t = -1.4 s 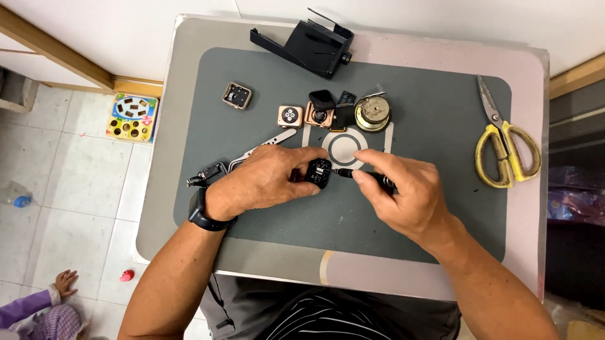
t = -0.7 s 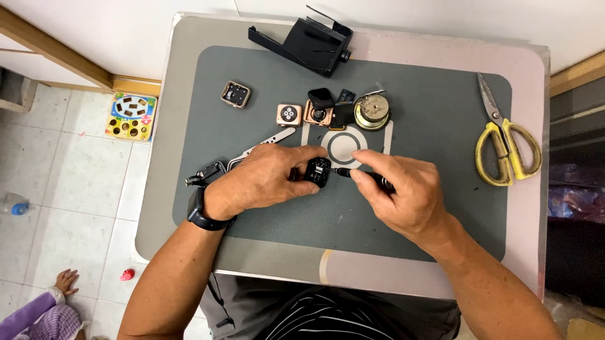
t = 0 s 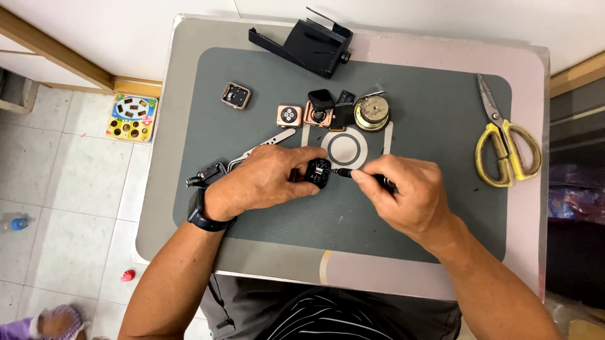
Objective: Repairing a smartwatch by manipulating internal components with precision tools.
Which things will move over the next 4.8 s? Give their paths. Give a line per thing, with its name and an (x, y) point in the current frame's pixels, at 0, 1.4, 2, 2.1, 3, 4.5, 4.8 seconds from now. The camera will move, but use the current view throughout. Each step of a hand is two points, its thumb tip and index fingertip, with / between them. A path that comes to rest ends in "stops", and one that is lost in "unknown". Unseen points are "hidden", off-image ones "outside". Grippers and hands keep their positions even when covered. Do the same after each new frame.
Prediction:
right hand: (360, 169)/(365, 176) (360, 171)/(353, 153) (360, 172)/(352, 151) (357, 171)/(349, 153) (360, 167)/(355, 154) (356, 174)/(350, 160) (359, 168)/(355, 152)

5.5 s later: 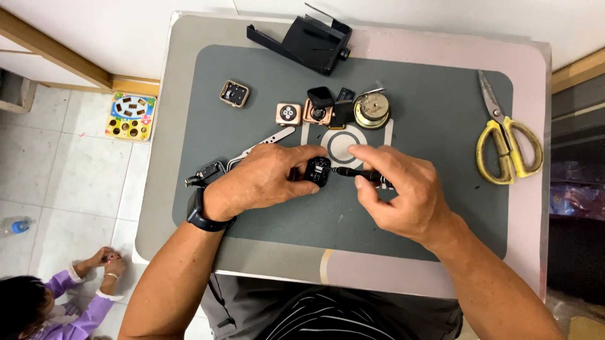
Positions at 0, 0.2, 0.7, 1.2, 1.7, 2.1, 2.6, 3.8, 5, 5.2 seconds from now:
right hand: (356, 172)/(350, 154) (360, 166)/(355, 150) (361, 166)/(354, 148) (361, 170)/(357, 141) (364, 165)/(359, 145) (359, 170)/(355, 142) (362, 168)/(355, 151) (358, 168)/(352, 147) (361, 172)/(351, 156) (358, 170)/(352, 146)

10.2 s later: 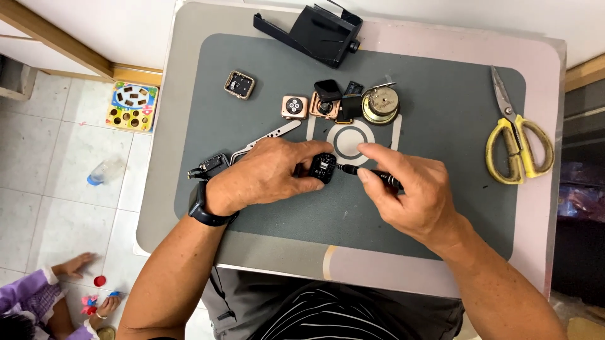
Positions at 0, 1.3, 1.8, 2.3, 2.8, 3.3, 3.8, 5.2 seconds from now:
opened black smartwatch body: (322, 167) (323, 168) (324, 160) (329, 159) stops
black precision screwdriver: (376, 176) (376, 176) (387, 172) (391, 163) (391, 173) (386, 165) (393, 162) (412, 162)
left hand: (320, 186)/(333, 147) (318, 186)/(333, 146) (320, 181)/(334, 137) (319, 180)/(334, 133) (322, 177)/(336, 130) (322, 175)/(337, 131) (321, 179)/(337, 137) (324, 179)/(338, 137)
right hand: (367, 169)/(362, 148) (364, 170)/(362, 143) (386, 161)/(393, 143) (411, 153)/(412, 135) (399, 148)/(391, 140) (382, 150)/(391, 125) (381, 153)/(395, 123) (407, 149)/(433, 129)

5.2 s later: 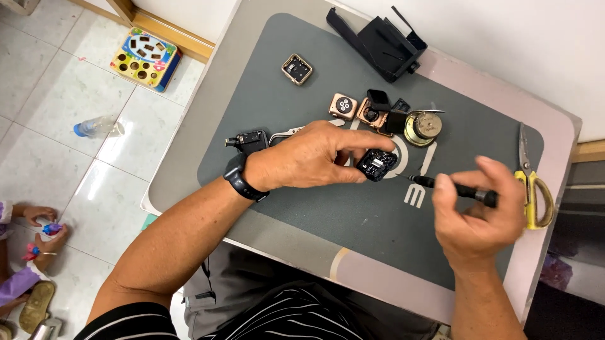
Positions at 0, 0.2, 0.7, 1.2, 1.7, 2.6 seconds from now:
black precision screwdriver: (451, 187) (441, 191) (417, 190) (413, 189) (412, 187) (406, 196)
left hand: (364, 182)/(394, 146) (354, 176)/(385, 152) (354, 178)/(386, 149) (354, 177)/(384, 148) (353, 176)/(384, 147) (354, 171)/(385, 142)
right hand: (447, 174)/(483, 162) (436, 179)/(472, 170) (408, 180)/(434, 172) (403, 180)/(426, 171) (403, 179)/(425, 172) (392, 187)/(399, 179)

